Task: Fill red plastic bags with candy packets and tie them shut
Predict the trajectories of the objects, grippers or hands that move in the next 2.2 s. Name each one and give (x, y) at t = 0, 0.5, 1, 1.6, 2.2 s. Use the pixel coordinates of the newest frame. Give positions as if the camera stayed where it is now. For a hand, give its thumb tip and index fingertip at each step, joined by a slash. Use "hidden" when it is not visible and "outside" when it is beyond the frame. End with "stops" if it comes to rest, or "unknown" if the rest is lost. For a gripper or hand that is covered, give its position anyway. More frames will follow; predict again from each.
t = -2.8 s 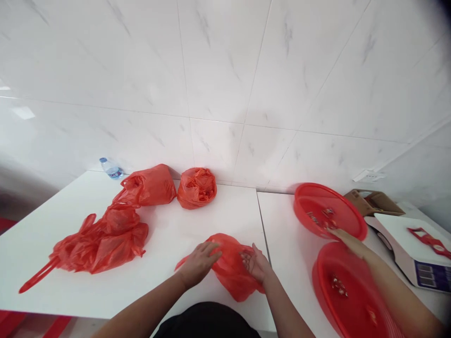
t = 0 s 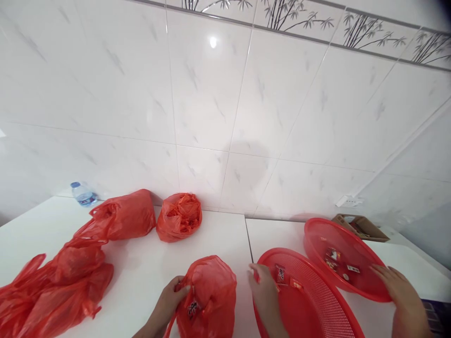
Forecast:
open red plastic bag: (208, 299) (208, 296) (209, 300) (204, 302) (203, 306)
red and black candy packet: (281, 275) (278, 281) (276, 285) (196, 279) (196, 279)
small red candy packet: (296, 284) hidden hidden (205, 293) (205, 293)
left hand: (193, 284)/(192, 284) (187, 287)/(186, 287) (188, 286)/(186, 284) (189, 285)/(186, 282) (175, 290)/(180, 274)

